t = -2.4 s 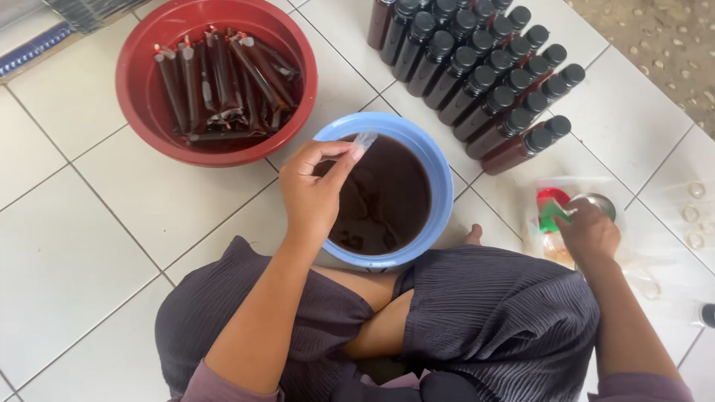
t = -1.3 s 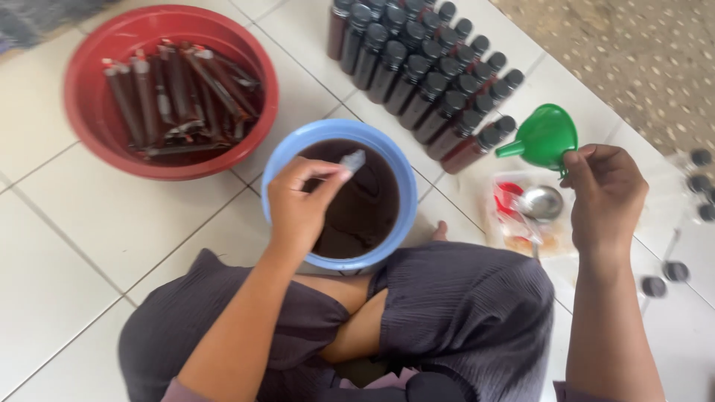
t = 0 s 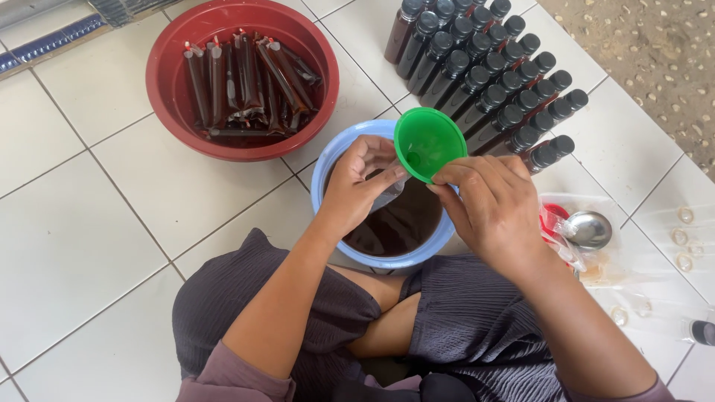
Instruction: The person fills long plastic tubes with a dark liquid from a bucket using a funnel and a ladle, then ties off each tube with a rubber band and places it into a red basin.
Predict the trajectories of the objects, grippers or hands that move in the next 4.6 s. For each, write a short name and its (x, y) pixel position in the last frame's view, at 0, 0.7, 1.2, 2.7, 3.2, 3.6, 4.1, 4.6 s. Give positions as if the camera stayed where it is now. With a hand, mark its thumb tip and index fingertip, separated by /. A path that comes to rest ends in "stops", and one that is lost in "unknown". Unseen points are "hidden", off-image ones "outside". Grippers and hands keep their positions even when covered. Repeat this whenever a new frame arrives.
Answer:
long clear plastic tube: (387, 194) (395, 194) (366, 205) (356, 184) (350, 180) (353, 189) stops
green plastic funnel: (429, 145) (401, 149) (360, 147) (362, 129) (357, 127) (369, 134) (384, 147) (378, 149)
metal ladle with dark handle: (584, 243) (587, 260) (605, 270) (449, 177) (490, 167) (537, 118) (528, 128) (509, 168)
left hand: (407, 171)/(395, 147) (400, 170)/(397, 162) (358, 179)/(351, 167) (365, 156)/(353, 144) (352, 159)/(350, 144) (361, 164)/(356, 151) (373, 167)/(367, 156) (369, 163)/(367, 155)
right hand: (437, 178)/(444, 182) (586, 281)/(604, 293) (608, 325)/(623, 322) (469, 179)/(469, 177) (565, 155)/(547, 164) (690, 136)/(636, 116) (698, 139)/(627, 126) (626, 268)/(627, 223)

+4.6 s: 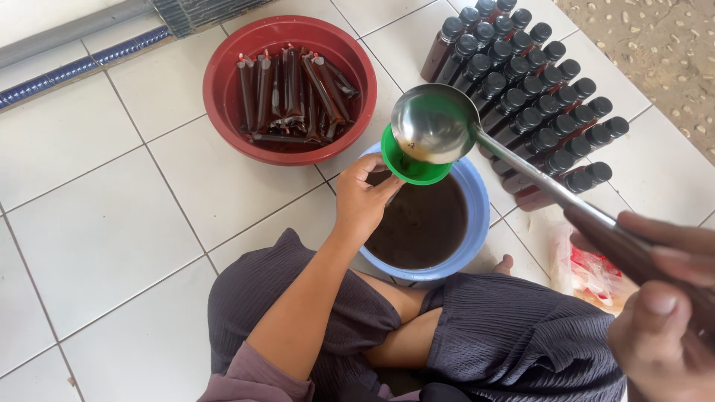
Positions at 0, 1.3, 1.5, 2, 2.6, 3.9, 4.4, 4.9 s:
green plastic funnel: (414, 162) (404, 140) (406, 141) (408, 142) (412, 145) (419, 151) (417, 150) (409, 141)
metal ladle with dark handle: (547, 188) (460, 225) (470, 232) (514, 229) (593, 165) (580, 160) (549, 192) (535, 196)
left hand: (405, 175)/(404, 168) (395, 163)/(395, 158) (395, 165)/(395, 162) (399, 165)/(397, 162) (403, 167)/(402, 161) (407, 170)/(407, 164) (404, 172)/(406, 164) (401, 166)/(400, 158)
right hand: (663, 293)/(666, 249) (477, 250)/(474, 247) (505, 244)/(500, 241) (586, 235)/(566, 238) outside outside/(706, 191) (629, 327)/(625, 282) (570, 258)/(571, 245)

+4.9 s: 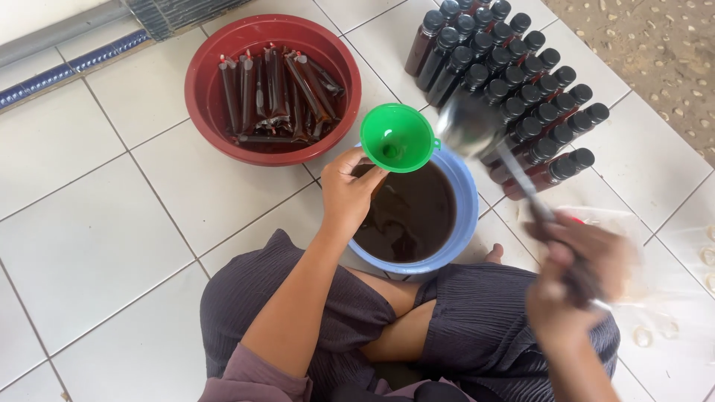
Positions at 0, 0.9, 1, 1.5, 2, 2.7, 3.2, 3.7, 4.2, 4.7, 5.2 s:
long clear plastic tube: hidden hidden hidden (423, 162) (450, 235) (423, 205) (468, 213) (499, 94) (425, 178) (382, 171) hidden
green plastic funnel: (397, 138) (398, 147) (405, 150) (479, 168) (560, 207) (520, 179) (650, 186) outside (509, 67) (404, 90) (393, 130)
metal ladle with dark handle: (523, 188) (529, 216) (572, 203) outside outside outside (653, 291) (609, 294) stops
left hand: (390, 164)/(388, 155) (390, 170)/(390, 166) (396, 171)/(396, 169) (449, 161)/(433, 146) (499, 165)/(478, 146) (448, 148)/(425, 131) (467, 161)/(459, 167) (486, 53)/(491, 31) (443, 126)/(432, 111) (388, 149)/(378, 129) (369, 177)/(365, 167)
right hand: (559, 248)/(560, 235) (617, 215)/(585, 223) (688, 200)/(638, 211) outside unknown

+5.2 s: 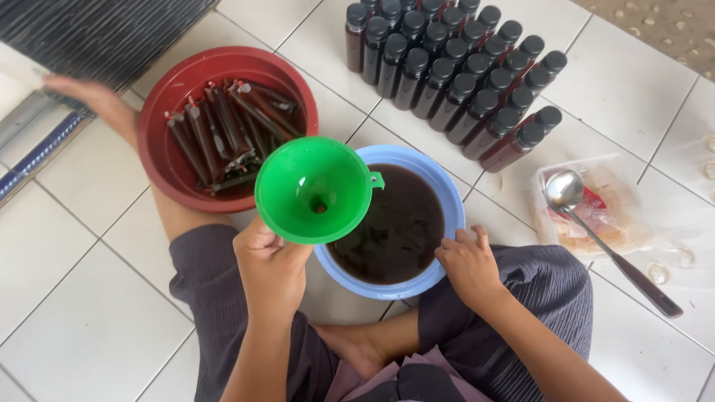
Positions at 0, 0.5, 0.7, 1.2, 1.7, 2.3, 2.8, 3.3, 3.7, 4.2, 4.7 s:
long clear plastic tube: hidden hidden hidden (413, 189) (390, 192) (392, 195) (384, 191) (388, 191) (383, 228) (366, 252) (397, 245)
green plastic funnel: (314, 190) (398, 150) (405, 141) (450, 104) (598, 213) (574, 228) stops
left hand: (319, 223)/(311, 215) (391, 176)/(383, 165) (405, 164)/(398, 157) (415, 156)/(405, 151) (400, 174)/(398, 173) (397, 192)/(391, 185) (384, 187)/(379, 174) (399, 185)/(403, 181) (378, 163)/(387, 172) (358, 173)/(366, 185) (360, 173)/(370, 185)
right hand: (454, 258)/(448, 264) (399, 208)/(408, 160) (417, 181)/(429, 132) (429, 151)/(510, 73) (570, 208)/(623, 209) (403, 203)/(402, 182) (387, 190)/(392, 186) (394, 192)/(403, 176) (385, 257)/(377, 254) (392, 261)/(385, 261) (405, 261)/(392, 259)

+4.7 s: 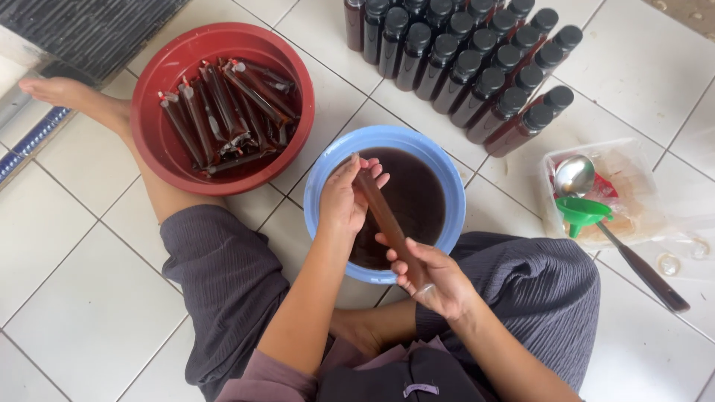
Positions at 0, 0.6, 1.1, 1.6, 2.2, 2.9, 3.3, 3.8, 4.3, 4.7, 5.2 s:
long clear plastic tube: (391, 229) (379, 218) (372, 226) (382, 235) (371, 256) (299, 252) (469, 80) (499, 62) (429, 205) (394, 278) (454, 221)
red rubber band: hidden hidden hidden hidden (394, 207) (331, 224) (479, 170) (409, 177) (401, 144) (405, 159) (387, 165)
left hand: (354, 155)/(365, 167) (347, 165)/(359, 174) (354, 182)/(363, 181) (369, 191)/(381, 191) (381, 208)/(389, 212) (307, 189)/(318, 189) (500, 143)/(497, 139) (445, 132)/(449, 123) (404, 140)/(409, 135) (411, 158)/(418, 156) (387, 157)/(393, 148)
right hand: (399, 246)/(386, 243) (386, 258)/(400, 234) (626, 180)/(619, 180) (615, 179)/(614, 179) (402, 216)/(394, 204) (363, 217)/(359, 234) (477, 190)/(466, 204) (408, 200)/(405, 190) (424, 169)/(430, 165) (432, 164)/(442, 174) (446, 177)/(453, 181)

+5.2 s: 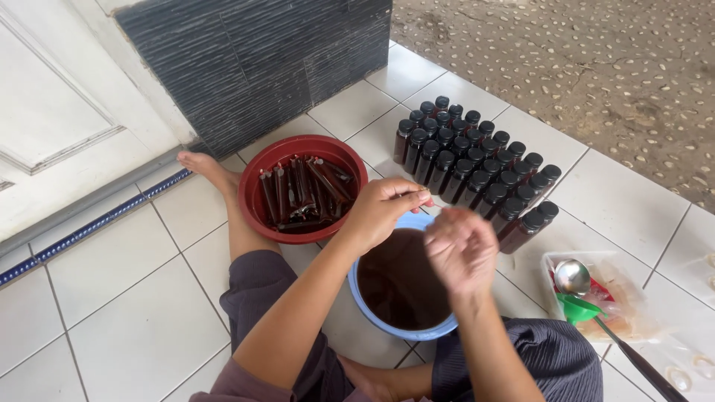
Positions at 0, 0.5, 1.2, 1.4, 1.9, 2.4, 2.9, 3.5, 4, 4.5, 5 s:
long clear plastic tube: (466, 234) (503, 202) (411, 200) (413, 238) (391, 280) (400, 305) (385, 302) (388, 297) (382, 306) (384, 298) (388, 297)
red rubber band: (428, 207) (420, 226) (414, 224) (404, 233) (387, 272) (387, 285) (396, 281) (389, 288) (385, 286) (391, 282) (397, 280)
left hand: (430, 198)/(433, 196) (434, 205)/(437, 208) (410, 205)/(413, 209) (395, 220)/(403, 225) (383, 260)/(389, 264) (380, 265)/(385, 271) (381, 270)/(388, 275) (385, 284)/(382, 295) (377, 279)/(372, 278) (398, 297)/(393, 275) (402, 303)/(395, 275)
right hand: (462, 219)/(466, 223) (425, 238)/(429, 243) (437, 241)/(435, 245) (443, 239)/(433, 246) (390, 275)/(386, 272) (393, 291)/(391, 296) (418, 266)/(412, 277) (391, 295)/(389, 294) (388, 285)/(390, 289) (394, 282)/(399, 285) (398, 279)/(401, 280)

